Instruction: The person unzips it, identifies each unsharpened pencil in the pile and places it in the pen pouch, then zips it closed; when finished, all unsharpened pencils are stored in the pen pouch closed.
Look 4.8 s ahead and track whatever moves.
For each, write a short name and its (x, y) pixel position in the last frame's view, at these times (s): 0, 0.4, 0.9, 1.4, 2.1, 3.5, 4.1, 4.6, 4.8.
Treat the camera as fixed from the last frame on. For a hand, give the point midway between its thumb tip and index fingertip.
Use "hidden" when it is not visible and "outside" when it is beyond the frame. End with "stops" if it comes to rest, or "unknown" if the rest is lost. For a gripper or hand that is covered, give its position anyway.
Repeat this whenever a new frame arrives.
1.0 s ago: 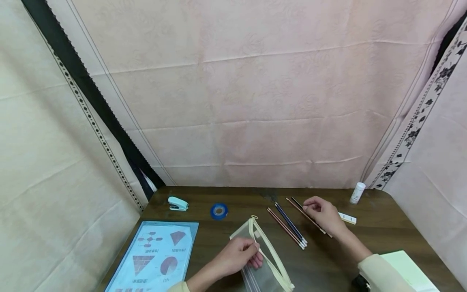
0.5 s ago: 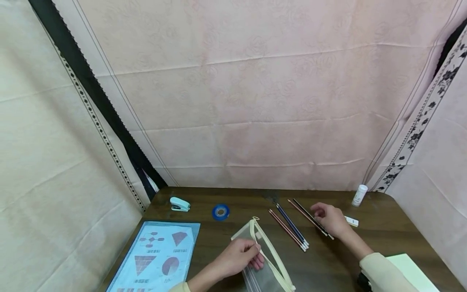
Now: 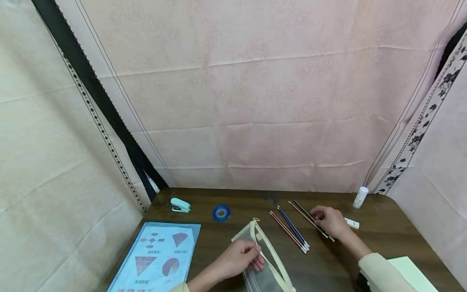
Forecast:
black unsharpened pencil: (314, 220) (315, 220) (314, 220) (315, 221) (316, 215) (272, 242) (270, 247) hidden hidden
right hand: (312, 217) (312, 217) (311, 217) (310, 218) (312, 213) (272, 244) (271, 254) (269, 248) (269, 238)

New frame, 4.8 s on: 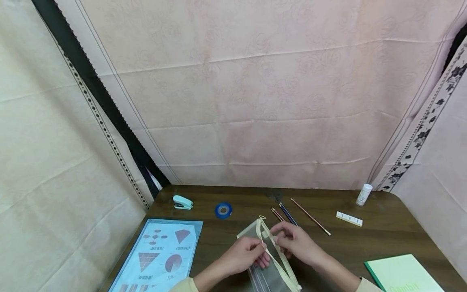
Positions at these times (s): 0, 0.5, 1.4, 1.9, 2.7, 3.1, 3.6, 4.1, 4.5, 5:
mesh pen pouch with cream zipper: (269, 268) (270, 269) (268, 268) (267, 264) (265, 263) (264, 260) (263, 261) (266, 257) (267, 257) (272, 260)
left hand: (266, 252) (267, 253) (268, 254) (256, 229) (256, 222) (253, 218) (253, 219) (249, 214) (244, 215) (241, 226)
right hand: (271, 235) (268, 212) (263, 214) (264, 213) (260, 215) (263, 215) (263, 216) (267, 224) (276, 230) (289, 238)

